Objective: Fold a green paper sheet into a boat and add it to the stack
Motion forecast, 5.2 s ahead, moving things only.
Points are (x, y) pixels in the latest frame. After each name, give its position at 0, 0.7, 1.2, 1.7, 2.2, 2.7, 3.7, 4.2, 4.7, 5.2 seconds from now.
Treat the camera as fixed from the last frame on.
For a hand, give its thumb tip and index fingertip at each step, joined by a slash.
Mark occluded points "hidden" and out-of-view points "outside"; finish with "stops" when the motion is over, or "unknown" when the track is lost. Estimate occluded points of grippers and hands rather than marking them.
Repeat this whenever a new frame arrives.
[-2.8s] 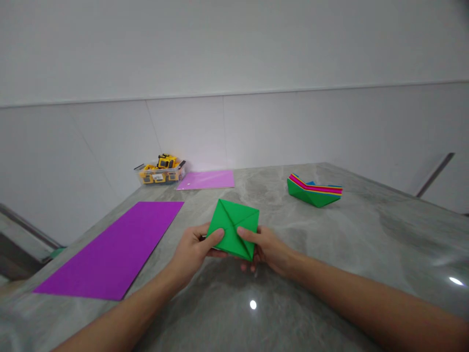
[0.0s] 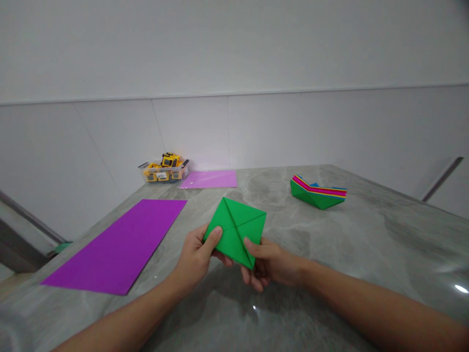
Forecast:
folded green paper: (236, 230) (238, 231) (242, 232) (240, 233) (244, 245) (249, 281) (250, 294) (251, 297) (250, 285) (245, 263)
left hand: (227, 230)/(228, 244) (224, 230)/(227, 244) (230, 235)/(231, 254) (229, 235)/(230, 255) (231, 247)/(232, 271) (240, 272)/(227, 299) (245, 272)/(220, 300) (244, 275)/(219, 298) (245, 266)/(223, 288) (238, 242)/(230, 239)
right hand: (243, 241)/(244, 280) (238, 265)/(234, 268) (236, 273)/(237, 272) (239, 271)/(231, 267) (242, 269)/(224, 261) (249, 249)/(249, 262) (246, 234)/(263, 258) (246, 239)/(267, 262) (242, 259)/(248, 269) (244, 242)/(255, 256)

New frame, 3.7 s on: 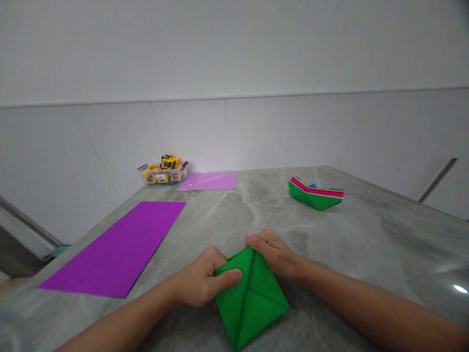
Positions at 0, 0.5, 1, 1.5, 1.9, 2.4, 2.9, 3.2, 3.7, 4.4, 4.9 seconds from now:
folded green paper: (249, 294) (250, 297) (249, 286) (244, 264) (242, 259) (241, 266) (241, 270) (240, 266) (244, 267) (240, 262) (244, 268)
left hand: (243, 273)/(220, 301) (243, 276)/(218, 299) (244, 266)/(223, 289) (237, 243)/(229, 240) (232, 241)/(220, 253) (233, 243)/(214, 255) (235, 245)/(217, 257) (234, 244)/(231, 246) (230, 247)/(238, 240) (224, 238)/(211, 261) (226, 242)/(217, 263)
right hand: (245, 235)/(262, 259) (245, 240)/(266, 262) (241, 260)/(247, 270) (243, 243)/(253, 257) (245, 241)/(257, 256) (246, 243)/(253, 259) (239, 245)/(238, 237) (242, 242)/(250, 246) (245, 242)/(254, 247) (238, 239)/(242, 241) (241, 242)/(253, 250)

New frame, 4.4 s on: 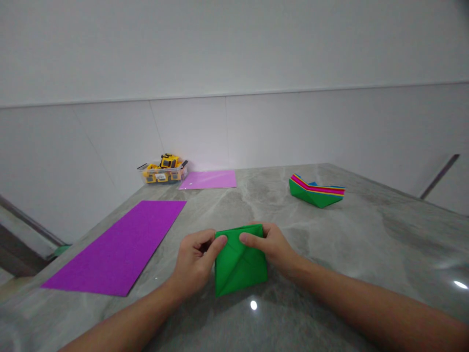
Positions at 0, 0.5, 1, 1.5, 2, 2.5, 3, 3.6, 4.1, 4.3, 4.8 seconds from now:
folded green paper: (240, 260) (244, 266) (248, 284) (232, 229) (238, 233) (237, 246) (236, 245) (234, 243) (232, 244) stops
left hand: (224, 237)/(211, 260) (227, 241)/(217, 262) (244, 262)/(226, 280) (216, 223)/(211, 244) (233, 240)/(235, 246) (239, 253)/(244, 261) (239, 249)/(240, 244) (236, 238)/(237, 238) (230, 230)/(232, 234) (228, 230)/(230, 234) (221, 222)/(222, 235)
right hand: (239, 238)/(242, 239) (242, 241)/(253, 248) (238, 255)/(254, 264) (235, 251)/(231, 262) (242, 259)/(243, 271) (235, 255)/(223, 247) (233, 255)/(226, 245) (228, 254)/(227, 247) (225, 253)/(228, 246) (224, 255)/(227, 243) (223, 256)/(227, 248)

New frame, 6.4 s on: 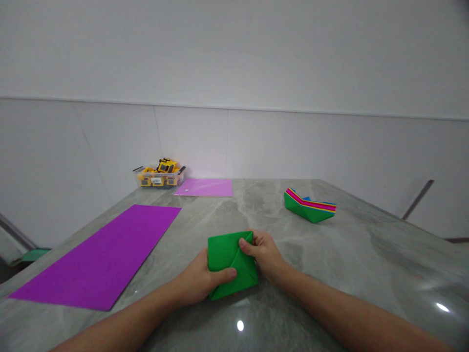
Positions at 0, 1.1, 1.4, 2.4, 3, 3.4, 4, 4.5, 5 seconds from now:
folded green paper: (232, 263) (232, 243) (230, 229) (222, 242) (237, 227) (227, 247) (228, 243) stops
left hand: (240, 272)/(241, 256) (237, 252)/(234, 259) (231, 242)/(225, 257) (228, 244)/(230, 241) (211, 228)/(186, 204) (228, 268)/(234, 262) (224, 251)/(230, 257) (222, 253)/(224, 263) (228, 249)/(229, 261)
right hand: (238, 241)/(240, 246) (234, 246)/(235, 247) (236, 244)/(235, 255) (233, 255)/(237, 274) (248, 232)/(248, 238) (232, 265)/(228, 267) (235, 255)/(233, 259) (235, 254)/(236, 260) (236, 256)/(230, 260)

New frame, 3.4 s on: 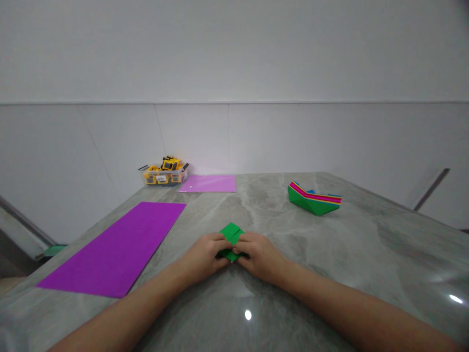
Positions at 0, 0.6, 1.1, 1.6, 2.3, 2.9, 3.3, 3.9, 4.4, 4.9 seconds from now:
folded green paper: (232, 241) (233, 236) (232, 237) (235, 237) (233, 240) (231, 236) (238, 235) (237, 262) (242, 278) (244, 275)
left hand: (233, 260)/(239, 254) (228, 244)/(235, 250) (227, 245)/(229, 255) (232, 242)/(234, 253) (228, 239)/(226, 251) (229, 233)/(222, 245) (228, 229)/(224, 242) (237, 255)/(236, 257) (247, 262)/(237, 278) (245, 256)/(234, 273)
right hand: (236, 257)/(233, 259) (240, 248)/(238, 251) (240, 247)/(240, 253) (240, 249)/(235, 253) (239, 251)/(239, 253) (240, 238)/(241, 243) (251, 218)/(252, 228) (238, 249)/(242, 250) (236, 241)/(248, 253) (239, 232)/(248, 248)

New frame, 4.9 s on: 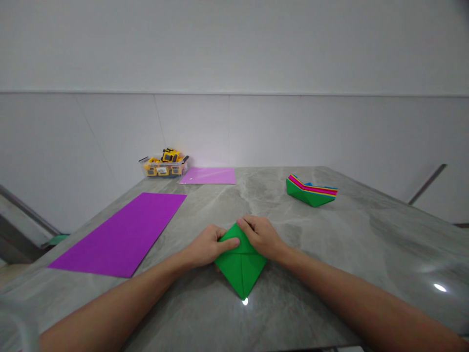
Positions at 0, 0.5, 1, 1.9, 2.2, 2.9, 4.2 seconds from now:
folded green paper: (241, 258) (241, 241) (244, 215) (228, 219) (229, 219) (234, 223) (231, 219)
left hand: (243, 242)/(232, 257) (232, 224)/(229, 236) (227, 215)/(227, 223) (221, 213)/(229, 213) (215, 206)/(232, 209) (226, 218)/(235, 215) (216, 205)/(234, 213)
right hand: (237, 221)/(246, 235) (245, 208)/(254, 225) (260, 198)/(261, 211) (238, 221)/(239, 198) (239, 223)/(236, 218) (245, 213)/(247, 217) (245, 212)/(246, 216)

